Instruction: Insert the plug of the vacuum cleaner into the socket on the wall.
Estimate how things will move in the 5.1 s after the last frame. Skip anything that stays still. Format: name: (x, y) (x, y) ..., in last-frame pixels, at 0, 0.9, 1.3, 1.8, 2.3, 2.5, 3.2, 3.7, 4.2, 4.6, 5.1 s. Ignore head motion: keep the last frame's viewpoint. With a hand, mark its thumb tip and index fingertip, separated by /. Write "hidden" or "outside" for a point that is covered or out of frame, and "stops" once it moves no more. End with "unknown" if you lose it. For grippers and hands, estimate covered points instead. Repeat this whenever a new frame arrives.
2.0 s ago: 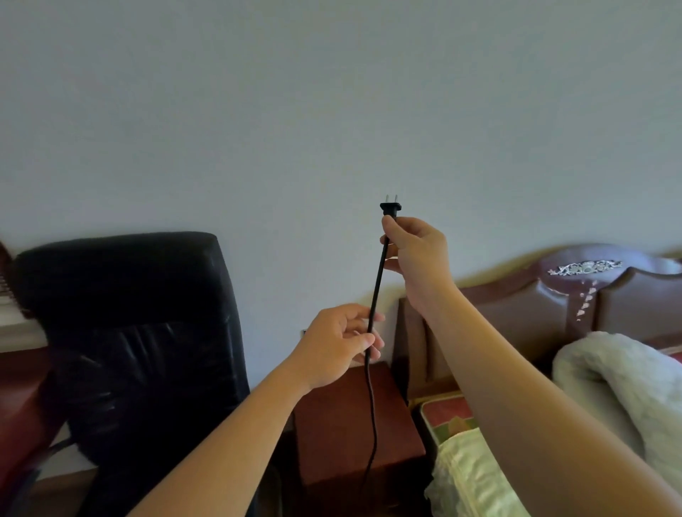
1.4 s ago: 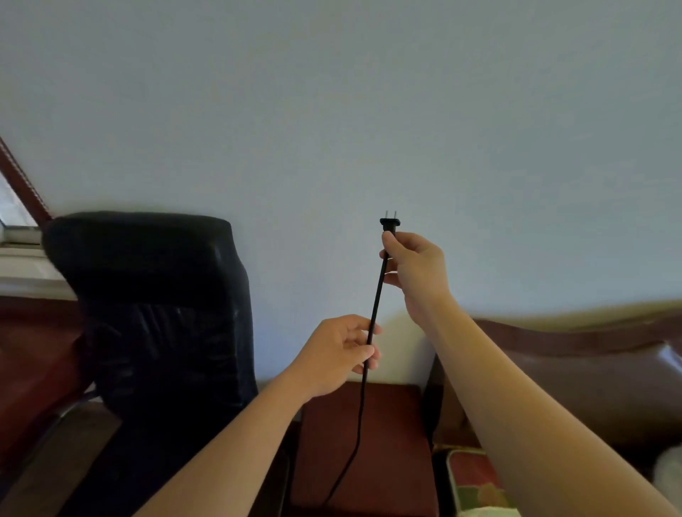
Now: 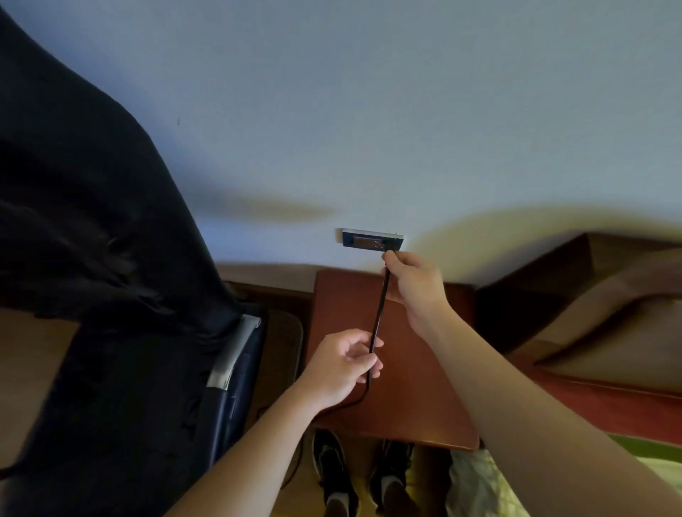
left hand: (371, 356)/(382, 347) (365, 343)/(376, 332) (364, 339)/(373, 327) (359, 324)/(369, 313) (361, 330)/(369, 318) (362, 331)/(369, 318) (367, 338)/(359, 311) (352, 338)/(343, 308) (329, 368)/(320, 333) (288, 433)/(280, 383) outside
right hand: (384, 254)/(380, 262) (376, 259)/(371, 266) (379, 259)/(373, 260) (380, 252)/(373, 257) (381, 250)/(374, 259) (382, 251)/(375, 259) (380, 256)/(376, 263) (385, 271)/(387, 259) (385, 320)/(391, 315) (377, 397)/(384, 379) outside

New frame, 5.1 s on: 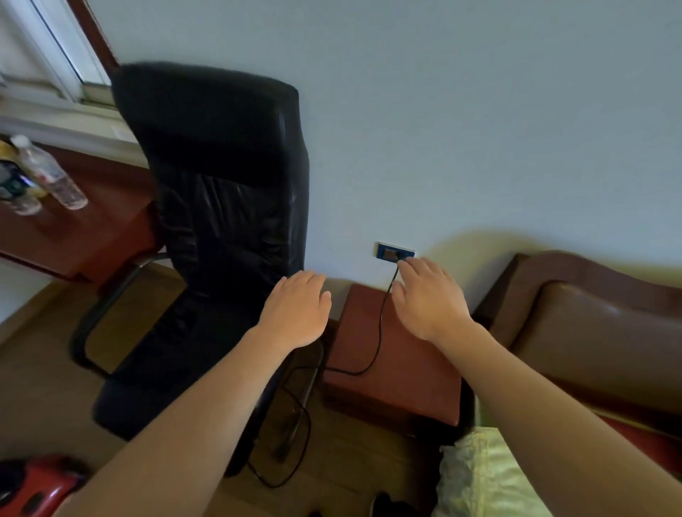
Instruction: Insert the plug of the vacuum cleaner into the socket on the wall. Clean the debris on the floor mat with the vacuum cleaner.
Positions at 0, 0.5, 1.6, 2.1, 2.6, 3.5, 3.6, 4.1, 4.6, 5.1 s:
left hand: (326, 289)/(322, 273) (292, 277)/(278, 253) outside outside outside outside outside outside outside outside
right hand: (399, 280)/(404, 284) (371, 256)/(375, 255) outside outside outside outside outside outside outside outside

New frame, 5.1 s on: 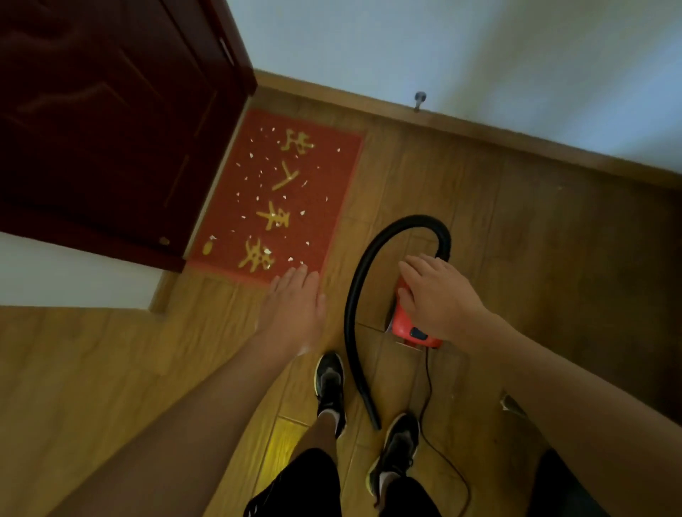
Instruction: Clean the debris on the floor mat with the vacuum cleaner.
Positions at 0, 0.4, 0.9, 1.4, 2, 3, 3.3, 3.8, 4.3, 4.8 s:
black ribbed vacuum hose: (358, 277) (358, 277) (358, 277) (358, 277) (396, 256) (401, 237) (406, 233) (393, 241) (387, 260) (373, 263)
left hand: (321, 289)/(313, 262) (330, 309)/(324, 290) (329, 314)/(324, 300) (323, 314)/(319, 300) (320, 315)/(316, 302) (328, 299)/(319, 285) (331, 298)/(325, 291) (315, 289)/(309, 276) (279, 302)/(273, 289) (277, 315)/(272, 303)
right hand: (401, 284)/(402, 269) (378, 296)/(376, 277) (357, 308)/(352, 293) (354, 303)/(343, 290) (358, 293)/(353, 287) (349, 278)/(342, 264) (357, 276)/(348, 261) (321, 282)/(318, 270) (305, 293)/(311, 286) (270, 315)/(276, 304)

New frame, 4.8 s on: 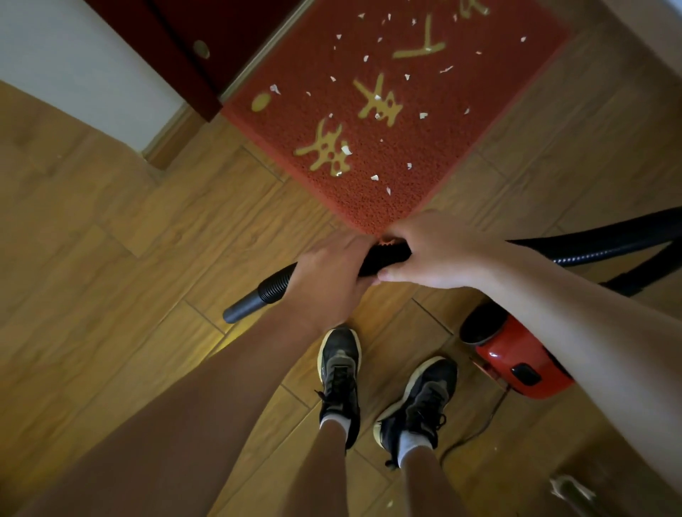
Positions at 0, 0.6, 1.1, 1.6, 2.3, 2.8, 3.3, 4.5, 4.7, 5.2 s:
black ribbed vacuum hose: (538, 252) (520, 315) (537, 353) (578, 379) outside outside (662, 421) (662, 416) (669, 420) outside
left hand: (374, 274)/(372, 248) (310, 243)/(294, 223) (347, 217)/(323, 221) (408, 230)/(377, 210) (525, 297)/(515, 280) (548, 348)/(541, 322) (537, 360)/(532, 334) (527, 354)/(517, 329) (529, 351)/(522, 327) (531, 326)/(526, 304)
right hand: (372, 273)/(382, 253) (384, 283)/(395, 271) (400, 325)/(413, 303) (405, 297)/(408, 284) (494, 378)/(506, 346) (528, 411)/(531, 389) (540, 387)/(541, 385) (534, 368)/(549, 376) (546, 373)/(551, 379) (526, 373)/(535, 352)

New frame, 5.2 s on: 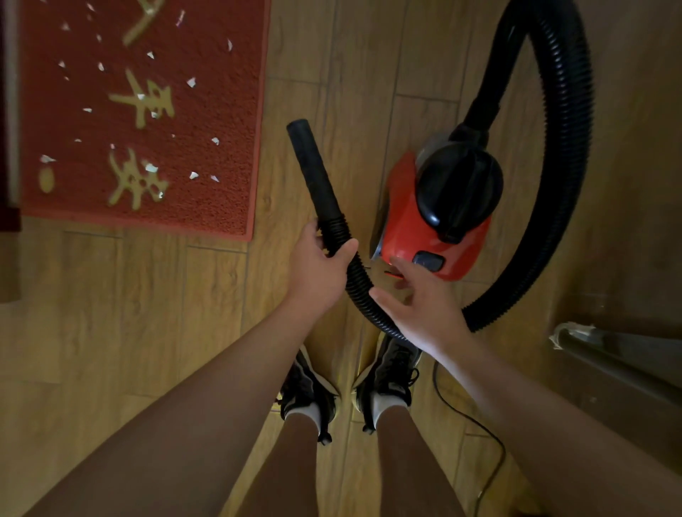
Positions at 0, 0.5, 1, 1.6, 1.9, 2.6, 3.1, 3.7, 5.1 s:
black ribbed vacuum hose: (549, 224) (523, 215) (381, 264) (339, 194) (377, 136) (396, 118) (402, 143) (408, 135) (396, 124)
left hand: (352, 237)/(336, 218) (270, 209)/(261, 202) (176, 206)/(171, 198) (145, 170)/(143, 169) (162, 159)/(161, 164) (197, 172)/(188, 171) (210, 184)/(208, 187) (221, 174)/(214, 174) (209, 143)/(206, 151)
right hand: (372, 287)/(388, 255) (295, 293)/(296, 282) (198, 273)/(211, 274) (157, 222)/(172, 223) (166, 196)/(183, 201) (199, 194)/(212, 197) (208, 204)/(221, 208) (218, 194)/(229, 196) (202, 158)/(215, 162)

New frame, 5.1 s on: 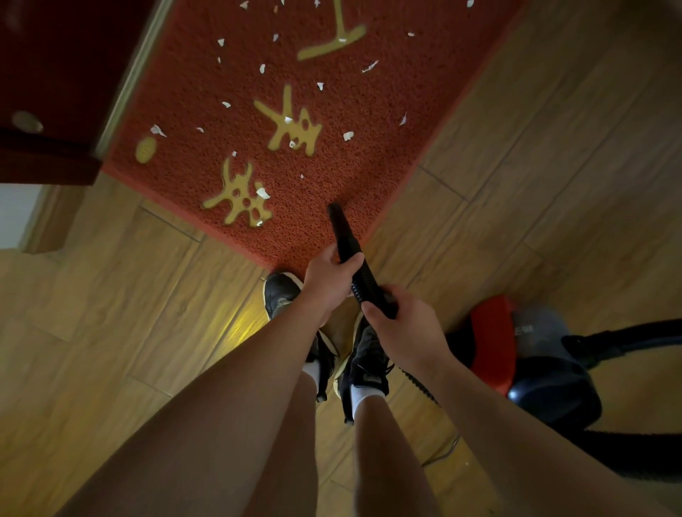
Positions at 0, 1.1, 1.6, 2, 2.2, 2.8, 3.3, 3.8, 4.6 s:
black ribbed vacuum hose: (602, 451) (314, 264) (302, 281) (290, 290) (286, 291) (293, 276) (294, 268) (287, 264) (261, 254)
left hand: (362, 254)/(345, 242) (308, 231)/(293, 219) (295, 250)/(286, 240) (284, 260)/(277, 252) (280, 260)/(272, 254) (285, 245)/(274, 235) (285, 236)/(271, 227) (280, 232)/(267, 225) (257, 223)/(250, 223)
right hand: (367, 299)/(369, 293) (311, 274)/(318, 270) (299, 293)/(306, 292) (286, 302)/(293, 308) (282, 303)/(287, 305) (288, 288)/(297, 283) (287, 276)/(297, 273) (282, 273)/(291, 270) (253, 260)/(265, 263)

